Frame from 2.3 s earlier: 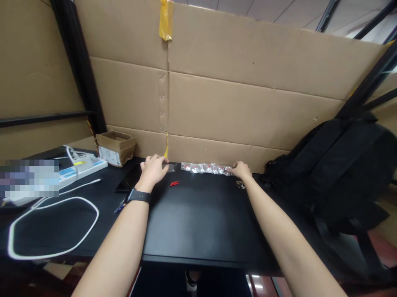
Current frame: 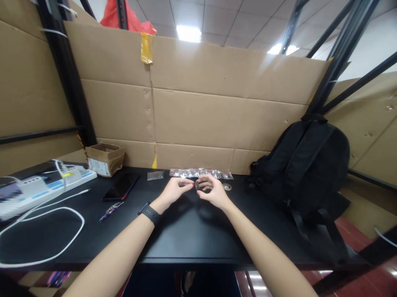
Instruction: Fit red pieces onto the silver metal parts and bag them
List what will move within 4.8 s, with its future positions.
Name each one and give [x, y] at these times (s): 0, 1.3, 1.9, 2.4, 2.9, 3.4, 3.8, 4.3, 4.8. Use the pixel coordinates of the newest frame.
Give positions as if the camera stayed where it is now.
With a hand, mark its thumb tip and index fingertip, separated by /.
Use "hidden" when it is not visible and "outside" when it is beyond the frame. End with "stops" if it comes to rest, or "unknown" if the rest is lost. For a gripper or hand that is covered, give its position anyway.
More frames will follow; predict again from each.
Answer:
silver metal disc: [198, 186] [197, 185] [197, 186] [197, 185] [197, 192] [202, 192] stops
silver metal disc: [227, 187] [227, 187] [227, 187] [227, 187] [227, 187] [226, 186] [226, 186] [227, 187] [213, 182]
small red piece: [192, 185] [193, 185] [193, 185] [195, 185] [200, 192] [206, 189] stops
small red piece: hidden hidden hidden hidden hidden [176, 193] [181, 194] [188, 186] [192, 185]
left hand: [194, 186]/[194, 184] [196, 187]/[193, 184] [195, 187]/[194, 185] [194, 186]/[192, 181] [198, 194]/[200, 192] [174, 194]/[179, 190] [179, 193]/[178, 194] [188, 185]/[189, 186] [192, 187]/[192, 185]
right hand: [199, 193]/[199, 180] [196, 193]/[198, 181] [196, 193]/[198, 182] [198, 187]/[198, 189] [201, 190]/[201, 191] [213, 186]/[211, 185] [225, 191]/[223, 183] [225, 190]/[223, 184] [213, 187]/[213, 178]

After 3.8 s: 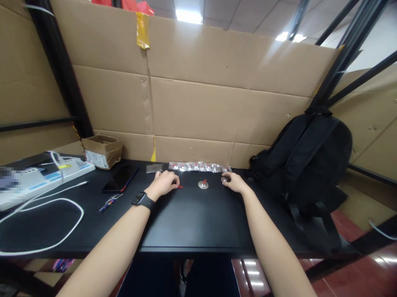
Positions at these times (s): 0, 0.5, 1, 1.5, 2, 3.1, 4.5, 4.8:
silver metal disc: [225, 179] [226, 180] [212, 175] [198, 177] [197, 177] [196, 178] [194, 180] [194, 184]
small red piece: [180, 186] [188, 178] [191, 178] [194, 178] [194, 177] [193, 178] [197, 179] [197, 183]
left hand: [178, 186]/[178, 187] [187, 178]/[188, 179] [192, 180]/[191, 178] [196, 178]/[196, 177] [193, 178]/[196, 178] [193, 178]/[195, 178] [191, 174]/[194, 173] [198, 186]/[199, 185]
right hand: [224, 184]/[222, 177] [225, 184]/[222, 177] [212, 180]/[212, 171] [197, 186]/[199, 171] [195, 184]/[198, 171] [195, 184]/[197, 171] [199, 180]/[197, 182] [199, 181]/[198, 183]

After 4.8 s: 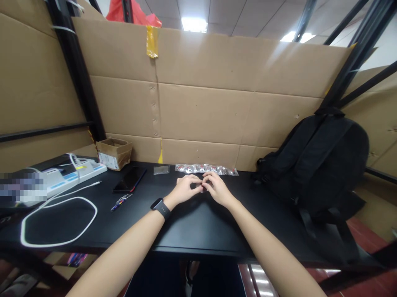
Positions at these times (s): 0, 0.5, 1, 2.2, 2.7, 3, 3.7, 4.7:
small red piece: [203, 186] [200, 189] [197, 186] [196, 186] [196, 186] [196, 186] [198, 187] [197, 179]
small clear plastic bag: [161, 170] [161, 170] [161, 170] [165, 173] [169, 177] [171, 178] [168, 175] [168, 175]
left hand: [204, 189]/[205, 188] [200, 190]/[200, 190] [195, 187]/[196, 185] [163, 180]/[167, 177] [169, 183]/[169, 175] [173, 182]/[172, 175] [195, 188]/[201, 190] [196, 179]/[196, 181]
right hand: [205, 184]/[203, 186] [204, 184]/[203, 184] [211, 186]/[209, 182] [212, 186]/[210, 181] [213, 186]/[210, 182] [213, 187]/[210, 183] [210, 186]/[210, 186] [211, 179]/[210, 181]

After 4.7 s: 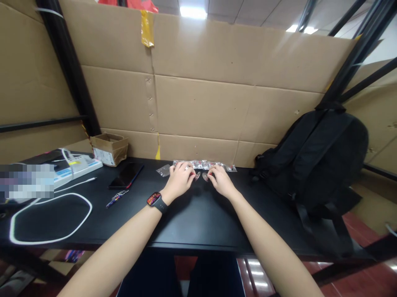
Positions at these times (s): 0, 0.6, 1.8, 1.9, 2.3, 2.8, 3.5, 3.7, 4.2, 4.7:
silver metal disc: [205, 177] [201, 174] [208, 174] [210, 174] [205, 178] [207, 182] [205, 184] [202, 183] [200, 183] hidden
silver metal disc: [197, 176] [199, 174] [207, 174] [209, 174] [204, 179] [206, 183] [204, 184] [202, 184] [199, 184] hidden
small red piece: [208, 176] [204, 173] [204, 177] [206, 177] [208, 177] [206, 178] [206, 179] [204, 179] [202, 182] hidden
small clear plastic bag: [164, 171] [164, 171] [173, 172] [176, 174] [193, 180] [197, 182] [197, 180] [196, 181] [198, 181] [198, 184]
left hand: [194, 175]/[194, 176] [197, 174]/[197, 177] [171, 173]/[173, 170] [173, 178]/[174, 175] [192, 185]/[194, 181] [196, 186]/[195, 185] [194, 183]/[193, 187] [194, 181]/[193, 186] [195, 178]/[195, 181] [195, 179]/[195, 183]
right hand: [209, 175]/[208, 177] [204, 174]/[204, 175] [205, 181]/[206, 169] [207, 180]/[208, 171] [204, 184]/[206, 172] [204, 188]/[204, 178] [201, 190]/[203, 180] [201, 189]/[204, 179] [198, 188]/[203, 184] [200, 188]/[200, 188]

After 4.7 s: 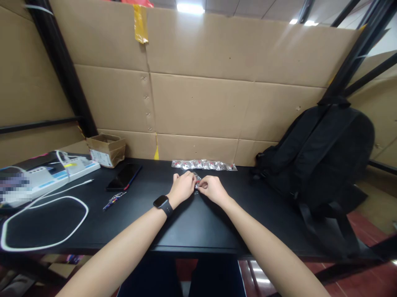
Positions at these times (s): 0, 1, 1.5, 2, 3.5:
left hand: [194, 179]/[194, 182] [195, 191]/[189, 173] [197, 184]/[195, 174] [193, 187]/[194, 184] [192, 187]/[195, 182]
right hand: [199, 188]/[199, 187] [196, 186]/[198, 177] [201, 180]/[200, 173] [204, 184]/[204, 183] [206, 186]/[199, 180]

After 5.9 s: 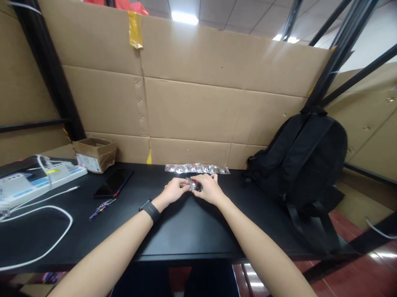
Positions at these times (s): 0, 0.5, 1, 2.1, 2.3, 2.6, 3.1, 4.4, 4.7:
small clear plastic bag: [195, 185] [219, 169] [219, 171] [225, 171] stops
clear bag of silver and red parts: hidden hidden hidden [179, 171] [179, 171] [179, 171] [179, 171] [184, 174] [182, 185]
left hand: [192, 188]/[192, 187] [184, 185]/[186, 186] [184, 191]/[186, 186] [178, 192]/[178, 184] [162, 205]/[165, 193] [151, 221]/[157, 205] [150, 218]/[153, 205] [183, 179]/[186, 173] [181, 190]/[185, 185]
right hand: [193, 193]/[191, 180] [219, 175]/[217, 169] [219, 178]/[218, 172] [211, 196]/[213, 187] [225, 211]/[225, 199] [236, 220]/[236, 205] [238, 221]/[235, 208] stops

